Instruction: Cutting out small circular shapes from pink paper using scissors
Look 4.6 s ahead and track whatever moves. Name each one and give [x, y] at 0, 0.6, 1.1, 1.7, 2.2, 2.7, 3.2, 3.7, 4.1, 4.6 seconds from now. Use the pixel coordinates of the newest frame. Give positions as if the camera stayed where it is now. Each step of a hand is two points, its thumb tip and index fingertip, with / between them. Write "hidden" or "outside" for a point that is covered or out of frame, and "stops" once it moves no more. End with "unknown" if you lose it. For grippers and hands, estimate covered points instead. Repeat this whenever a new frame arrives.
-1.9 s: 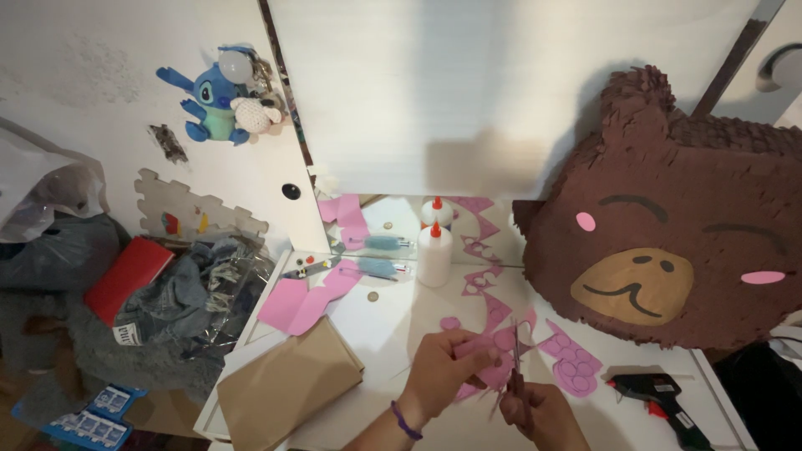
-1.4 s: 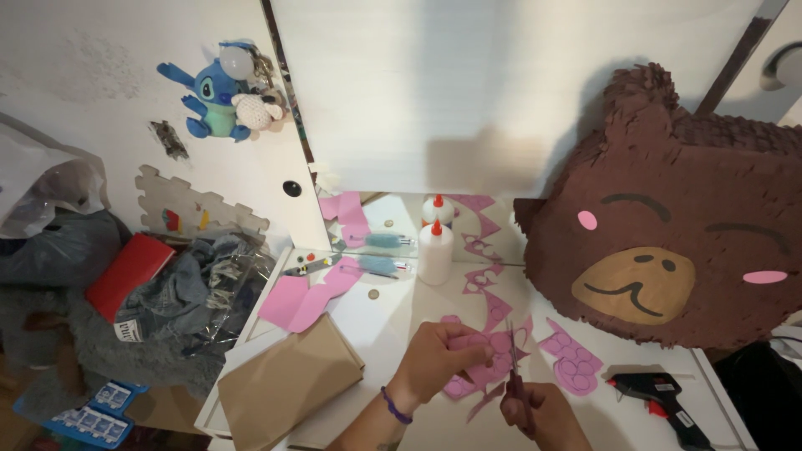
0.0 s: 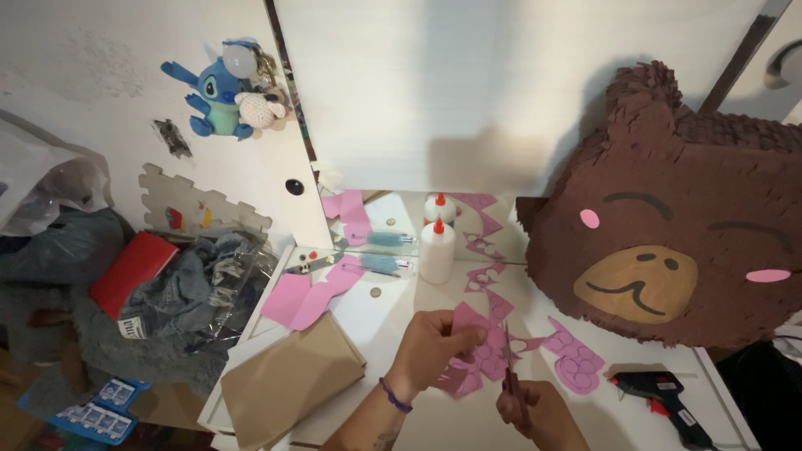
jagged pink paper piece with traced circles: [484, 340] [483, 333] [484, 324] [488, 322] [490, 319] [490, 313] [492, 311] [497, 311] [503, 313] [508, 317]
left hand: [483, 332]/[481, 340] [483, 327]/[482, 332] [486, 319]/[468, 331] [493, 329]/[496, 347] [497, 333]/[487, 358] [493, 327]/[498, 345] [496, 330]/[500, 333] [494, 329]/[498, 326] [495, 327]/[493, 321] [492, 332]/[495, 330]

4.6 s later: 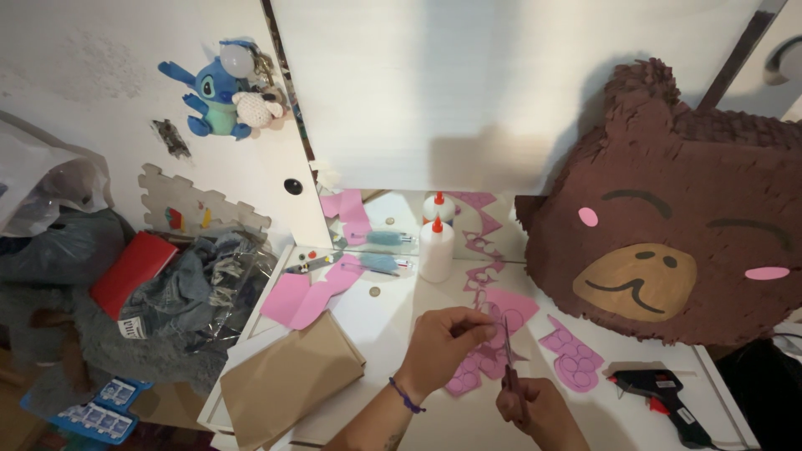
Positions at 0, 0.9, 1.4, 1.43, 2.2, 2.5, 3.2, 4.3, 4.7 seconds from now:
jagged pink paper piece with traced circles: [508, 314] [517, 323] [517, 324] [518, 324] [518, 333] [518, 334] [518, 338] stops
left hand: [492, 330]/[495, 328] [499, 334]/[486, 356] [497, 335]/[493, 347] stops

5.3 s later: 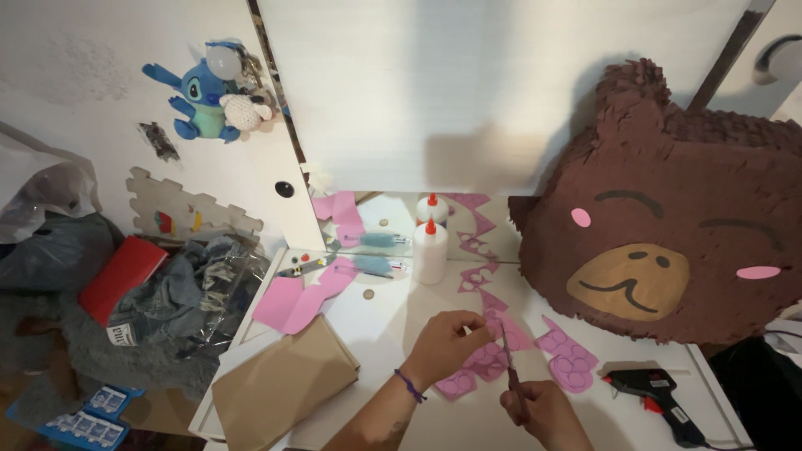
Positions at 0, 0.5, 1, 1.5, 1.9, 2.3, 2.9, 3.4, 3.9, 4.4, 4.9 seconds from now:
scissors: [510, 366] [521, 370] [517, 369] [522, 396] [523, 406] [556, 397] [508, 382] [517, 369] stops
jagged pink paper piece with traced circles: [504, 340] [490, 357] [490, 357] [496, 359] [503, 360] [491, 341] [497, 341] [505, 347] stops
small pink paper circle: [491, 327] [452, 306] [446, 320] stops
left hand: [490, 329]/[484, 346] [454, 299]/[449, 316] [439, 301]/[430, 314] [457, 350]/[475, 331] [496, 352]/[495, 354] [481, 332]/[477, 327] [496, 336]/[496, 332] [505, 346]/[497, 350] stops
right hand: [506, 395]/[511, 417] [508, 388]/[522, 413] [509, 386]/[535, 362] [526, 374]/[521, 359] [529, 378]/[528, 355] [548, 403]/[523, 414] [494, 414]/[493, 428] [498, 396]/[496, 416] [500, 396]/[496, 416] [499, 391]/[505, 418] [499, 392]/[510, 419]

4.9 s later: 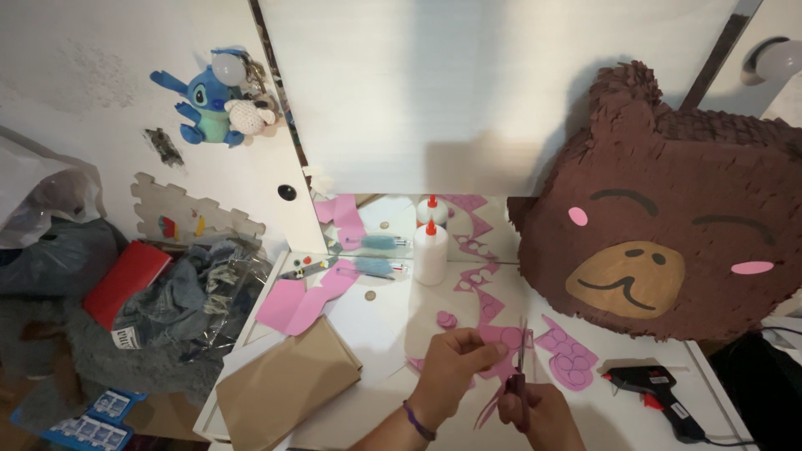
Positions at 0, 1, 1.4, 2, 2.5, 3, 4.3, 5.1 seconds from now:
scissors: [520, 370] [517, 375] [519, 373] [518, 377] [515, 374] [513, 375] [500, 386] [530, 315]
jagged pink paper piece with traced circles: [503, 347] [494, 344] [496, 346] [495, 345] [493, 345] [491, 342] [432, 313] [469, 337]
left hand: [505, 346]/[498, 354] [492, 334]/[490, 345] [498, 340]/[498, 341] [492, 333]/[489, 345] [492, 327]/[494, 330] [485, 321]/[463, 343] [414, 313]/[418, 304] [447, 331]/[456, 327]
right hand: [499, 392]/[510, 418] [506, 405]/[516, 429] [504, 400]/[514, 427] [510, 411]/[522, 432] [506, 406]/[520, 430] [507, 408]/[512, 428] [508, 405]/[508, 377] [501, 321]/[513, 321]

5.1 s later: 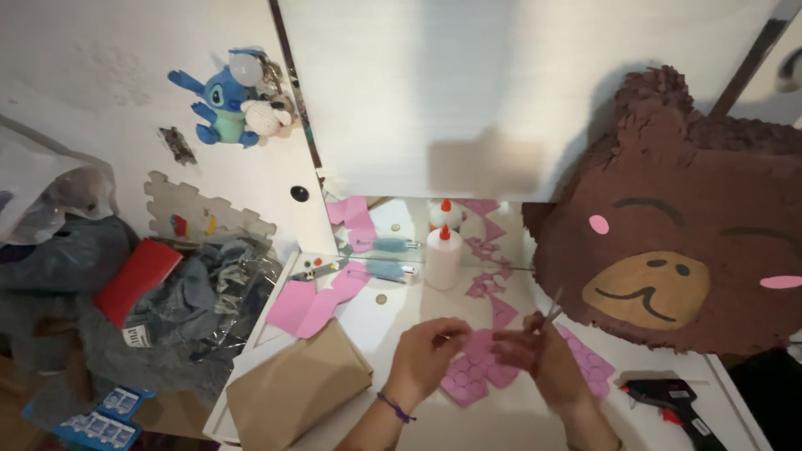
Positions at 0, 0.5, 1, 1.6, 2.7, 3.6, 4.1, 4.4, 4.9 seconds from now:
scissors: [545, 324] [603, 350] [534, 383] [516, 380] [519, 368] stops
jagged pink paper piece with traced circles: [482, 346] [522, 338] [501, 327] [498, 324] [503, 323] [505, 322] stops
left hand: [461, 340]/[470, 336] [519, 368]/[520, 356] [501, 337]/[499, 341] [498, 335]/[496, 338] [503, 334]/[501, 338] [496, 334]/[485, 353] [498, 336]/[470, 352] [499, 335]/[485, 347] [502, 338]/[481, 353]
right hand: [516, 330]/[528, 330] [544, 350]/[572, 345] [509, 414]/[508, 407] [498, 405]/[499, 423] [504, 403]/[512, 412] [515, 412]/[507, 419] [501, 398]/[510, 420] stops

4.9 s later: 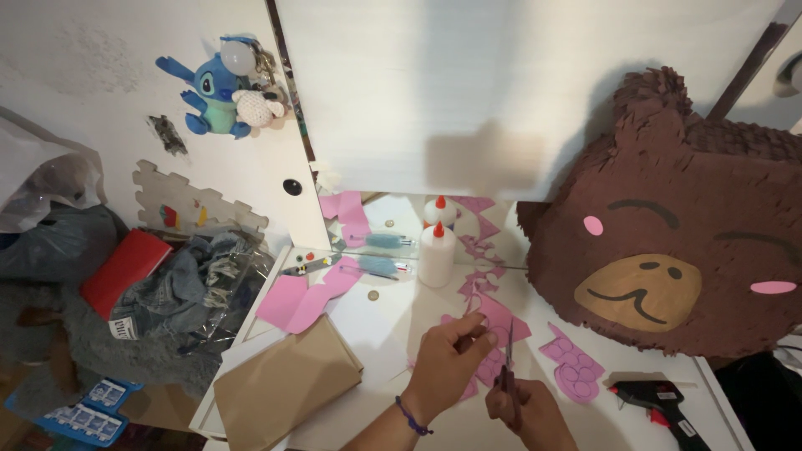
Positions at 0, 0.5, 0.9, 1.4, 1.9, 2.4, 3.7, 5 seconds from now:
jagged pink paper piece with traced circles: [501, 323] [502, 324] [500, 323] [506, 320] [511, 324] [513, 327] [522, 334] [526, 350]
left hand: [493, 336]/[472, 350] [493, 334]/[497, 324] [484, 329]/[487, 301] [499, 338]/[476, 359] [499, 341]/[480, 356] [495, 338]/[498, 322] [499, 339]/[502, 344] [499, 340]/[499, 355]
right hand: [492, 395]/[498, 413] [494, 391]/[505, 420] [496, 400]/[503, 419] [496, 397]/[504, 416] [498, 398]/[507, 417] [502, 400]/[509, 419] [494, 393]/[506, 419] [509, 416]/[510, 423]

